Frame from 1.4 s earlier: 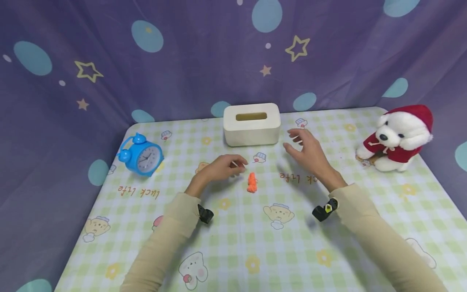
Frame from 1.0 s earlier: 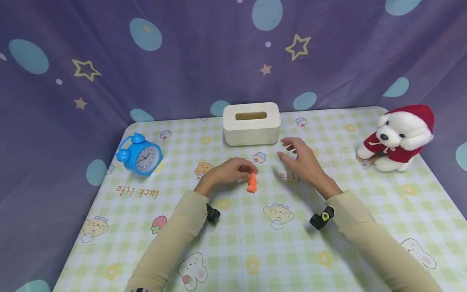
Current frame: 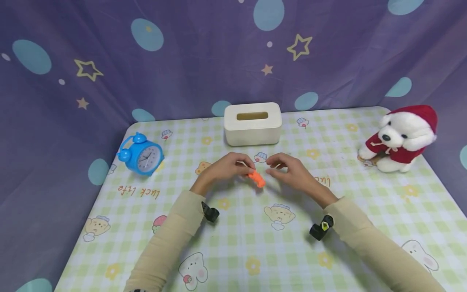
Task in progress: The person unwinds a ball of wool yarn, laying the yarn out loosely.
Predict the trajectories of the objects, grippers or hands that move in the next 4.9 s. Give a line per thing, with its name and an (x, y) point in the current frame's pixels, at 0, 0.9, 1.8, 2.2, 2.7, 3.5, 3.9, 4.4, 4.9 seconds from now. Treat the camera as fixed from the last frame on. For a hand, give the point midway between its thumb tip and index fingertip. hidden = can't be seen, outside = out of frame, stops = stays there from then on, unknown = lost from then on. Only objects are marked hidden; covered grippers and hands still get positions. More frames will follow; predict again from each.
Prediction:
orange yarn skein: (257, 179) (251, 169) (238, 156) (234, 153) (231, 151) (223, 151) (221, 152) (219, 153) (215, 152)
left hand: (248, 171) (241, 162) (226, 151) (221, 150) (218, 149) (210, 149) (208, 149) (206, 149) (202, 149)
right hand: (262, 166) (256, 172) (266, 159) (270, 155) (276, 153) (297, 145) (310, 144) (325, 144) (337, 149)

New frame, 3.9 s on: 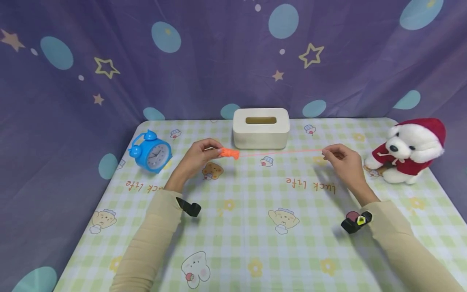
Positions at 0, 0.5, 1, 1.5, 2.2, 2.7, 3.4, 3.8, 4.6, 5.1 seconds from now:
orange yarn skein: (229, 153) (227, 154) (223, 153) (221, 150) (220, 151) (230, 158) (232, 158) stops
left hand: (217, 150) (215, 150) (211, 149) (208, 148) (208, 147) (219, 152) (221, 153) stops
right hand: (317, 150) (332, 151) (344, 156) (352, 160) (354, 165) (345, 170) (320, 157) (284, 152) (246, 159) (246, 163)

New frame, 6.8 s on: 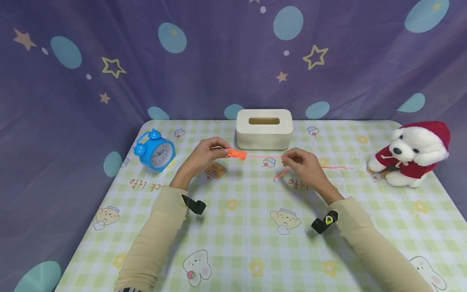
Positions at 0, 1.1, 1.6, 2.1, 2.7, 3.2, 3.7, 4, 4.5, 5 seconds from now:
right hand: (277, 158) (293, 154) (302, 153) (314, 151) (323, 152) (330, 153) (344, 157) (351, 159) (359, 162) (355, 169)

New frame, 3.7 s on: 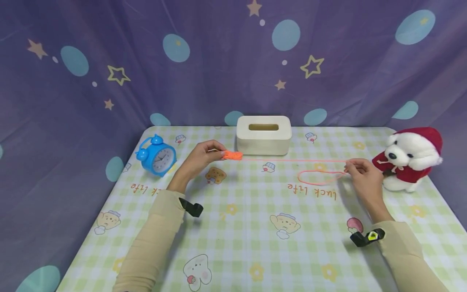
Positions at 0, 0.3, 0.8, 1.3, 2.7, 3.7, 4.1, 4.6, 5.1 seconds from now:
right hand: (342, 161) (348, 163) (356, 166) (353, 173) (271, 159) (247, 164) (266, 157) (281, 157) (296, 153)

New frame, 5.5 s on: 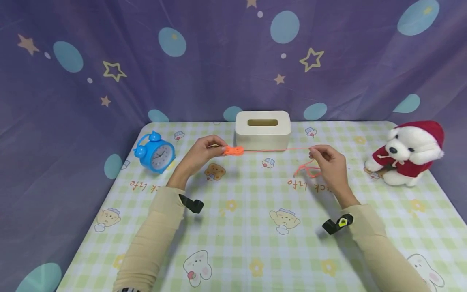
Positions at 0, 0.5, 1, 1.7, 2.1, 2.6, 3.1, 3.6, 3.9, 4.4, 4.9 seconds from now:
right hand: (306, 149) (324, 147) (339, 151) (353, 156) (353, 159) (342, 166) (329, 159) (288, 155) (266, 158) (241, 161) (243, 160)

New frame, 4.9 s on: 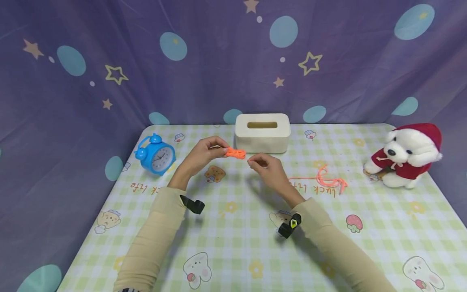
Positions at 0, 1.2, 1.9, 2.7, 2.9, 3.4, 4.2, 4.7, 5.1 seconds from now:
right hand: (243, 162) (278, 153) (307, 148) (325, 149) (324, 152) (322, 156) (314, 166) (307, 162) (279, 157)

